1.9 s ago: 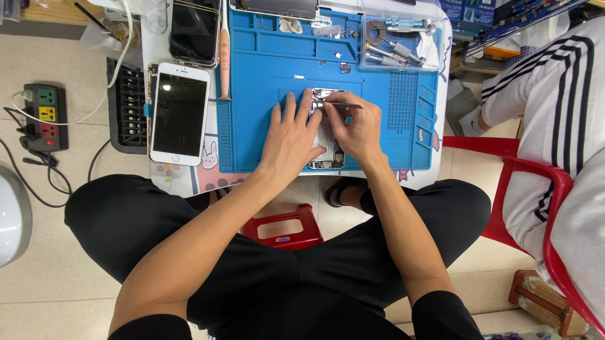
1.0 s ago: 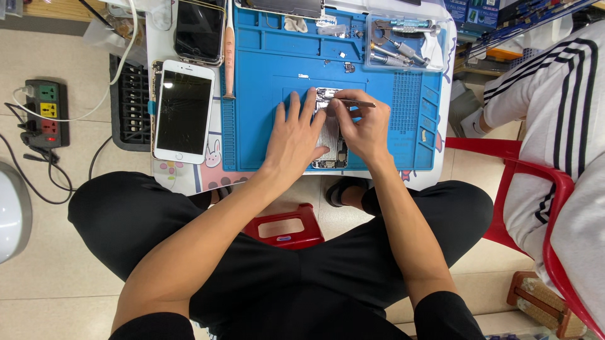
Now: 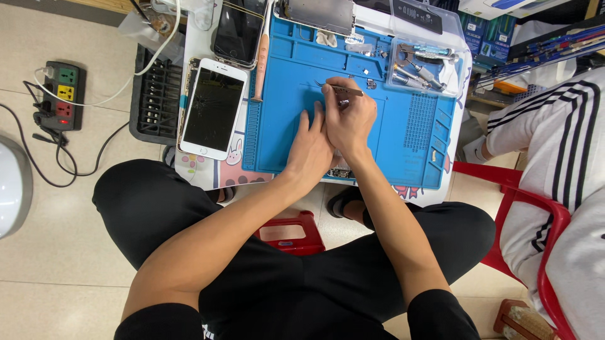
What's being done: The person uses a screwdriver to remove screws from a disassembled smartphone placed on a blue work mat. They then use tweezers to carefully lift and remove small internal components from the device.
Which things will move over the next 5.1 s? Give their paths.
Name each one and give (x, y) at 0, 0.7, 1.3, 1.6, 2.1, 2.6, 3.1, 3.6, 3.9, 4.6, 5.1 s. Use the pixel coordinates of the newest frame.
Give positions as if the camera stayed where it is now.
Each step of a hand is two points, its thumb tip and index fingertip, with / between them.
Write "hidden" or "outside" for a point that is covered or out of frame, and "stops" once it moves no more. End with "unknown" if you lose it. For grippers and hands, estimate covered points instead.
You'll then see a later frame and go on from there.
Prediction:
metal tweezers: (340, 90) (341, 93) (342, 93) (344, 92) (345, 88) (344, 89) (344, 90) (366, 90) (406, 128) (425, 127) (423, 125)
right hand: (328, 85)/(327, 84) (331, 90)/(330, 87) (330, 89)/(330, 85) (331, 88)/(331, 85) (332, 84)/(331, 82) (330, 85)/(330, 82) (330, 85)/(331, 82) (353, 87)/(354, 80) (382, 106)/(379, 97) (399, 139)/(403, 139) (436, 91)/(437, 93)

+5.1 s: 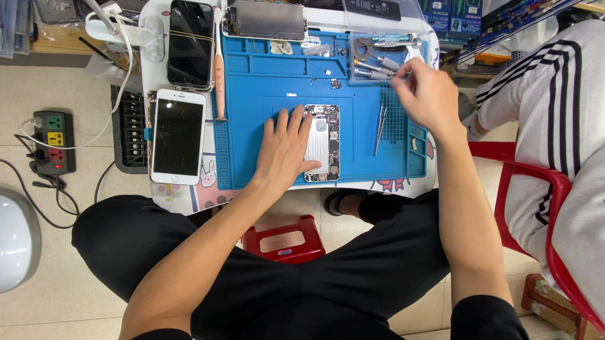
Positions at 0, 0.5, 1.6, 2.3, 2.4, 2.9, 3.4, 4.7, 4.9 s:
silver precision screwdriver: (388, 63) (391, 58) (330, 97) (326, 97) (325, 96) (319, 99) (316, 99) (319, 97) (315, 101)
right hand: (396, 81)/(399, 82) (390, 61)/(398, 58) (317, 102)/(319, 95) (312, 99)/(316, 93) (308, 99)/(320, 98) (308, 91)/(320, 93) (311, 92)/(308, 90) (311, 88)/(312, 82) (322, 87)/(314, 85)

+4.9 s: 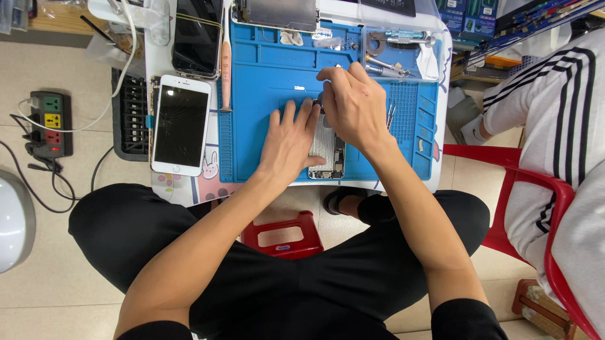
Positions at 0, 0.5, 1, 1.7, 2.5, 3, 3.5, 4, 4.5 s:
silver precision screwdriver: (324, 95) (325, 93) (323, 96) (332, 93) (334, 95) (389, 80) (412, 54) (399, 58) (399, 58)
right hand: (333, 81)/(324, 79) (322, 81)/(318, 76) (329, 86)/(320, 78) (329, 95)/(330, 83) (334, 100)/(335, 89) (366, 78)/(376, 73) (404, 57)/(406, 48) (401, 74)/(395, 73) (385, 135)/(387, 131)

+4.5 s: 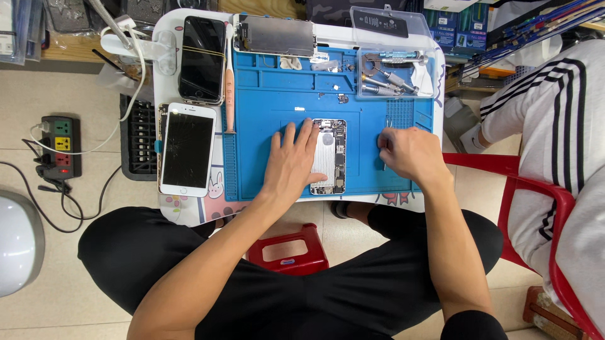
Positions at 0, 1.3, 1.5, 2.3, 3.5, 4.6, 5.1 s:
metal tweezers: (388, 142) (365, 119) (343, 117) (335, 119) stops
right hand: (384, 151)/(386, 147) (343, 113)/(337, 109) (328, 113)/(326, 111) (328, 118)/(325, 116) (325, 116)/(324, 116) stops

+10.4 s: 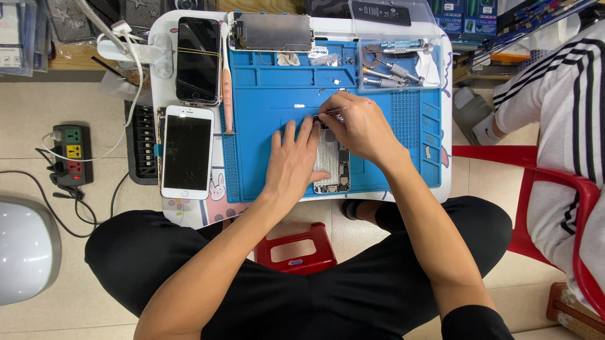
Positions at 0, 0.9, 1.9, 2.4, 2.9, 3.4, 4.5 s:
metal tweezers: (332, 111) (333, 108) (336, 107) (350, 107) (382, 124) (379, 123) (385, 144)
tiny phone component: hidden hidden (318, 121) (324, 124) (338, 138) (337, 136) (334, 127)
left hand: (329, 178)/(315, 126) (328, 178)/(315, 126) (329, 179)/(315, 127) (327, 177)/(315, 129) (331, 139)/(331, 139) (329, 135)/(329, 138) (328, 130)/(332, 127)
right hand: (327, 115)/(324, 114) (325, 111)/(323, 111) (327, 111)/(325, 112) (335, 111)/(332, 114) (357, 126)/(352, 133) (353, 126)/(349, 132) (350, 131)/(347, 133)

